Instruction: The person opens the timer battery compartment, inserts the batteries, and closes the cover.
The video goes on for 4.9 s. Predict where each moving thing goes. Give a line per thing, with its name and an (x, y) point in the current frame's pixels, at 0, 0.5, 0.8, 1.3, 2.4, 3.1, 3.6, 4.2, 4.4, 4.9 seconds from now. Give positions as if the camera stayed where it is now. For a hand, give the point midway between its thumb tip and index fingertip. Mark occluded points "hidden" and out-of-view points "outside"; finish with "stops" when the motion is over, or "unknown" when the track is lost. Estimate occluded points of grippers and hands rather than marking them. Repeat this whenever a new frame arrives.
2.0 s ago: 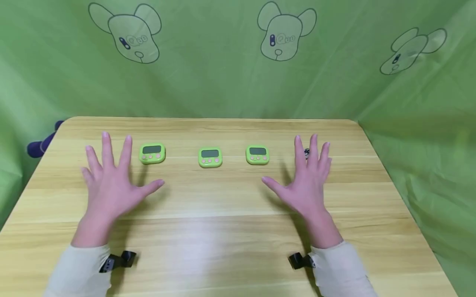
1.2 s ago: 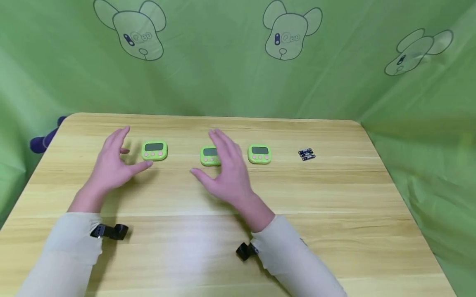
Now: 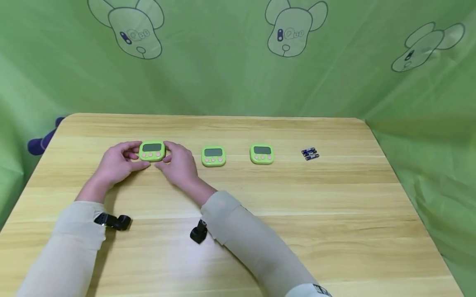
green digital timer: (152, 151) (150, 152) (150, 156) (159, 168) (217, 181) (222, 179) (220, 184) (218, 189) stops
left hand: (158, 153) (158, 154) (157, 157) (165, 170) (219, 184) (224, 182) (224, 179) (226, 184) stops
right hand: (173, 152) (172, 154) (173, 158) (181, 172) (237, 183) (241, 183) (240, 191) (238, 185) stops

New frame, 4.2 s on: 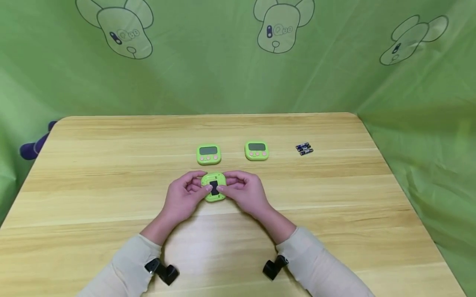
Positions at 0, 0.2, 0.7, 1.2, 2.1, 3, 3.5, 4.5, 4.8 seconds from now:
green battery cover: (222, 186) (223, 187) (225, 185) (225, 183) (240, 183) stops
right hand: (233, 182) (233, 183) (233, 182) (234, 181) (251, 179) (256, 178) (286, 172) (318, 152) (317, 151)

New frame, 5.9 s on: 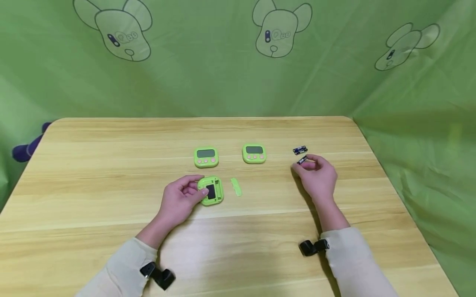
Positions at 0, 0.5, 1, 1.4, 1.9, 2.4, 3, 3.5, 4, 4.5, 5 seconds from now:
green battery cover: (237, 186) (237, 186) (237, 186) (237, 186) (237, 186) (237, 186) (237, 186) (237, 186) (237, 186) (233, 183) (224, 190)
black AAA battery: (302, 160) (271, 173) (244, 185) (228, 191) (219, 192) stops
right hand: (310, 160) (281, 174) (255, 186) (240, 192) (231, 193) (230, 191) (231, 189) (233, 186) (246, 179) (245, 184) (238, 189)

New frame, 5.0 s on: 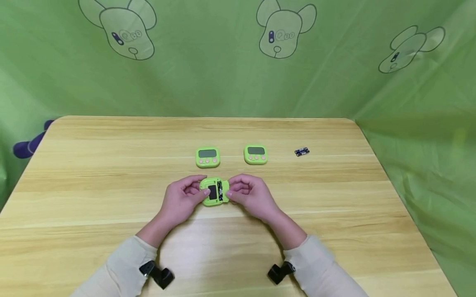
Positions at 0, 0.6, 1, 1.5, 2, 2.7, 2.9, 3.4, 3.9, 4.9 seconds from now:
green digital timer: (212, 191) (212, 191) (212, 192) (212, 193) (210, 187) (210, 182) (210, 181) (195, 178) (168, 170) (152, 155)
left hand: (221, 185) (220, 184) (220, 184) (220, 185) (218, 179) (214, 182) (213, 182) (198, 179) (171, 172) (155, 155)
right hand: (240, 189) (235, 188) (235, 187) (233, 188) (227, 187) (232, 185) (233, 180) (216, 179) (190, 172) (173, 156)

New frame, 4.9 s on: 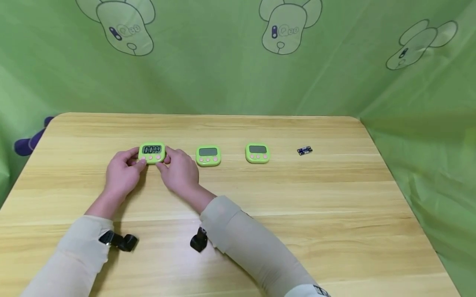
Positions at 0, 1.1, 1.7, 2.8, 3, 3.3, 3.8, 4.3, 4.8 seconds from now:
green digital timer: (208, 156) (208, 156) (208, 156) (207, 158) (208, 160) (209, 168) (212, 173) (208, 178) (210, 180)
left hand: (155, 153) (173, 172) (208, 168) (212, 162) (211, 164) (212, 171) (215, 173) stops
right hand: (174, 155) (201, 182) (230, 173) (228, 160) (229, 164) (231, 172) (232, 180) (233, 178) (229, 177)

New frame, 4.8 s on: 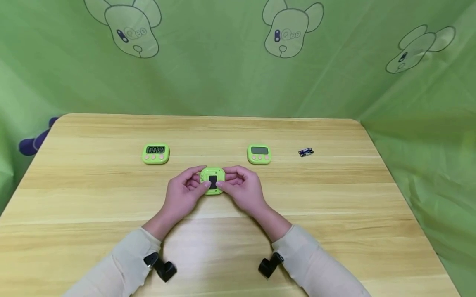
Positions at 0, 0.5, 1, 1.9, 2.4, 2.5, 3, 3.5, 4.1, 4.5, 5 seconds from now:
green battery cover: (222, 180) (223, 179) (225, 178) (241, 181) stops
right hand: (232, 178) (232, 178) (237, 177) (253, 176) (277, 176) (283, 175) (311, 165) (319, 155) (316, 153) (316, 154) (315, 159)

